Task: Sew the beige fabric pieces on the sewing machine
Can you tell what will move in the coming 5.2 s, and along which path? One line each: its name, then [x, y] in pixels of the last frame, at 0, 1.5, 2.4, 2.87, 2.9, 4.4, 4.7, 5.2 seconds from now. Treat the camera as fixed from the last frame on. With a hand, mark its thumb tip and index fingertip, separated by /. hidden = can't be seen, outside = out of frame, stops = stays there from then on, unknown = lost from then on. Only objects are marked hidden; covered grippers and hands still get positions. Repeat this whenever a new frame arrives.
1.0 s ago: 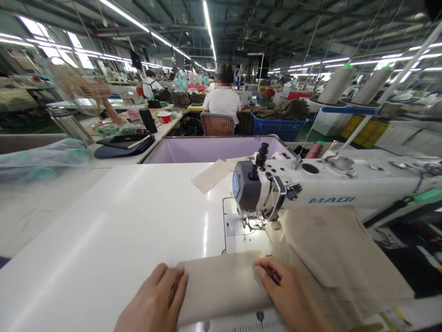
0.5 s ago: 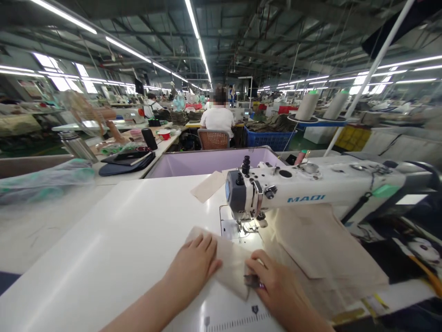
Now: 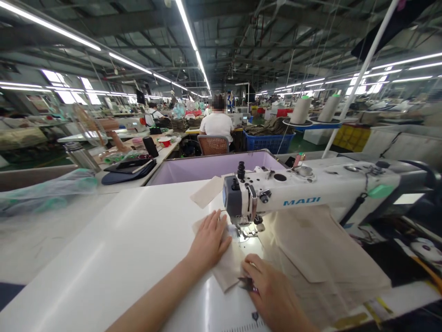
beige fabric piece: [222, 257] [229, 238] [230, 232] [223, 217] [223, 217] [205, 242] [204, 230] [201, 233]
metal thread snips: [247, 283] [245, 269] [245, 270] [246, 257] [246, 258] [246, 259] [245, 254] [248, 264]
left hand: [227, 238]/[228, 222] [232, 238]/[236, 230] [239, 270]/[249, 263] [232, 246]/[242, 242] [232, 246]/[242, 241] [239, 260]/[242, 257] [236, 244]/[240, 243] [233, 245]/[239, 234]
right hand: [255, 283]/[242, 278] [255, 271]/[240, 263] [256, 272]/[241, 262] [252, 258]/[239, 253] [252, 260]/[239, 253] [253, 260]/[241, 252] [251, 256]/[242, 248] [254, 267]/[246, 264]

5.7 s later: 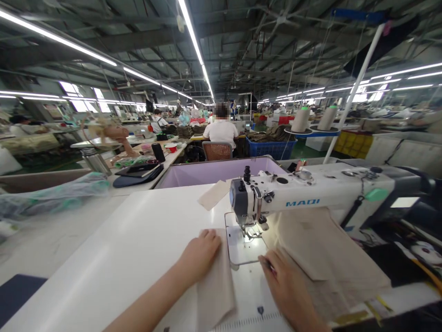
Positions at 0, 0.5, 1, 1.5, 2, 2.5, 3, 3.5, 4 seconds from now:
beige fabric piece: [215, 277] [226, 264] [211, 252] [211, 248] [211, 247] [214, 237] [212, 223] [246, 283] [244, 280]
metal thread snips: [270, 267] [256, 281] [253, 267] [253, 265] [253, 265] [252, 261] [252, 253] [256, 266] [253, 258]
left hand: [213, 247]/[220, 248] [211, 258]/[215, 258] [245, 258]/[251, 242] [246, 256]/[252, 240] [245, 258]/[250, 243] [245, 264]/[251, 258] [240, 243]/[247, 238] [244, 259]/[248, 262] [243, 254]/[247, 255]
right hand: [263, 260]/[264, 270] [265, 286]/[250, 277] [261, 268]/[248, 265] [261, 268]/[248, 265] [263, 270]/[248, 265] [261, 265]/[246, 259] [259, 258]/[245, 251] [264, 272]/[247, 258] [261, 262]/[248, 255]

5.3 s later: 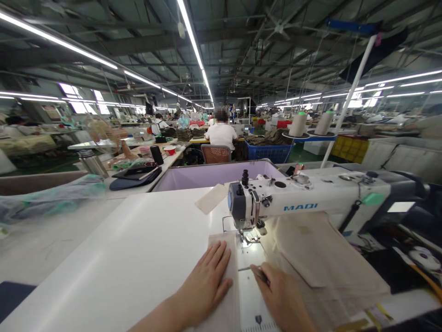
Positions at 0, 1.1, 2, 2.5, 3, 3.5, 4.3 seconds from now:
beige fabric piece: [321, 251] [320, 248] [230, 293] [236, 286] [232, 294] [227, 283] [223, 295]
metal thread snips: [262, 275] hidden hidden hidden hidden hidden [268, 290]
left hand: [228, 279]/[235, 250] [234, 268]/[241, 259] [189, 310]/[216, 297] [203, 316]/[220, 323] [205, 311]/[221, 311] [195, 272]/[200, 284] [185, 283]/[184, 269]
right hand: [254, 267]/[261, 286] [313, 268]/[304, 268] unknown

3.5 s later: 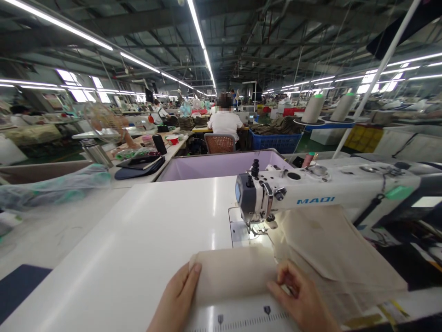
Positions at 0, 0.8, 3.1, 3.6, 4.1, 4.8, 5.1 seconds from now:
beige fabric piece: [235, 275] [229, 284] [227, 285] [230, 284] [229, 283] [236, 247] [241, 240]
metal thread snips: hidden [275, 282] [275, 283] [277, 282] [276, 278] [260, 278] [256, 270]
left hand: [202, 263]/[207, 274] [192, 273]/[190, 259] [193, 284]/[199, 279] unknown
right hand: [268, 279]/[279, 285] [260, 278]/[259, 276] [258, 278]/[257, 280] [261, 278]/[257, 283] [260, 273]/[256, 279] [259, 276]/[254, 270] [257, 270]/[250, 262]

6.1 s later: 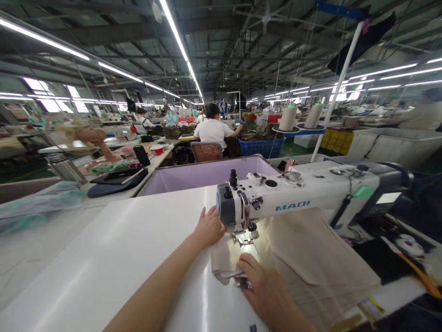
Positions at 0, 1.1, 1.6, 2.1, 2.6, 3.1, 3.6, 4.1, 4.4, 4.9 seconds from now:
beige fabric piece: [227, 251] [218, 227] [198, 269] [198, 273] [199, 270] [199, 248] [197, 241] [197, 240] [200, 265] [195, 278]
metal thread snips: [242, 281] [243, 272] [249, 282] [247, 287] [247, 291] [242, 265] [243, 277] [243, 279] [253, 272] [244, 283]
right hand: [247, 282]/[237, 275] [249, 271]/[235, 264] [254, 285]/[238, 270] [257, 290]/[239, 279] [258, 294]/[240, 282] [249, 266]/[236, 261] [252, 281]/[237, 267] [253, 282]/[237, 267] [254, 271]/[251, 278] [252, 285]/[234, 269]

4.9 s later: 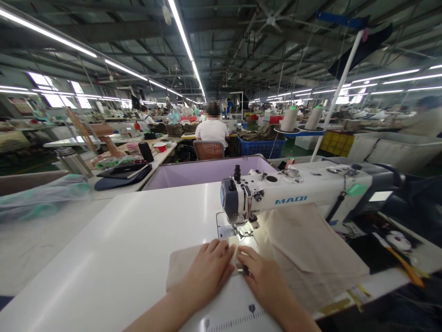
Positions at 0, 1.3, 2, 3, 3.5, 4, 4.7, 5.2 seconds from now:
beige fabric piece: [199, 264] [201, 256] [202, 237] [201, 230] [204, 233] [218, 258] [202, 253] [202, 252]
metal thread snips: [244, 269] [243, 263] [241, 253] [241, 258] [252, 250] [254, 265] [245, 267] [245, 265]
left hand: [230, 266]/[236, 253] [234, 262]/[242, 248] [233, 249]/[240, 246] [230, 241]/[237, 237] [219, 232]/[231, 233] [194, 246]/[193, 248] [238, 254]/[243, 241] [239, 252]/[242, 239]
right hand: [251, 272]/[235, 257] [251, 267]/[235, 252] [250, 255]/[237, 245] [250, 262]/[238, 249] [251, 251]/[243, 248] [256, 267]/[244, 258] [255, 269]/[239, 262] [254, 267]/[239, 262]

